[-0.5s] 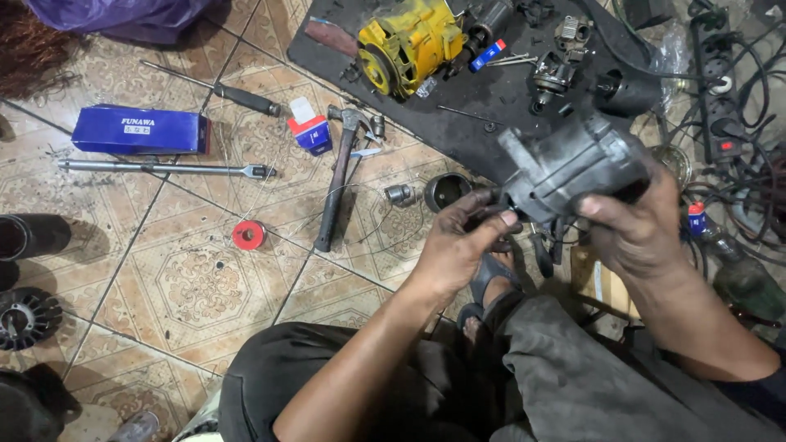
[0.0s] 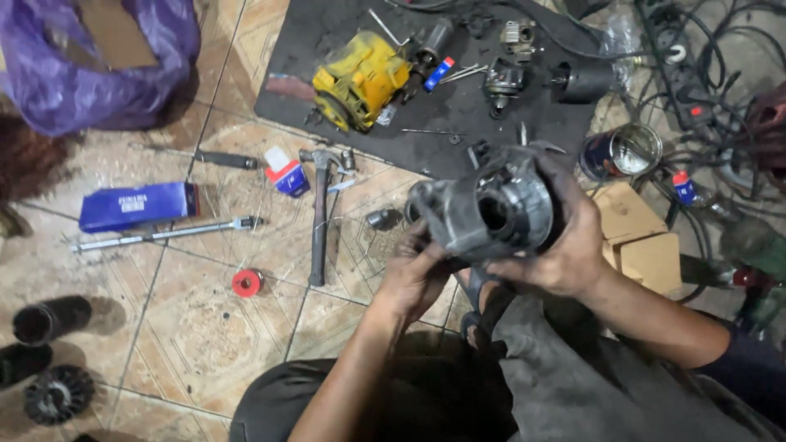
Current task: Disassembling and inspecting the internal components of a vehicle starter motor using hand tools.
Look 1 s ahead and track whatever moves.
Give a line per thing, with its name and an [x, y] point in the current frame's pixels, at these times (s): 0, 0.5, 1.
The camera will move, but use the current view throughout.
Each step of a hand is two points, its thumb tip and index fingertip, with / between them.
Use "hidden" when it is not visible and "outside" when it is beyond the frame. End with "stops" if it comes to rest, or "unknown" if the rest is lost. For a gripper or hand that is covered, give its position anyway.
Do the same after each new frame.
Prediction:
gray metal starter motor housing: [489, 211] [486, 239] [457, 199]
left hand: [448, 245]/[449, 216] [456, 262]/[461, 249] [348, 216]/[349, 198]
right hand: [497, 272]/[524, 156] [488, 295]/[534, 183] [449, 236]/[477, 165]

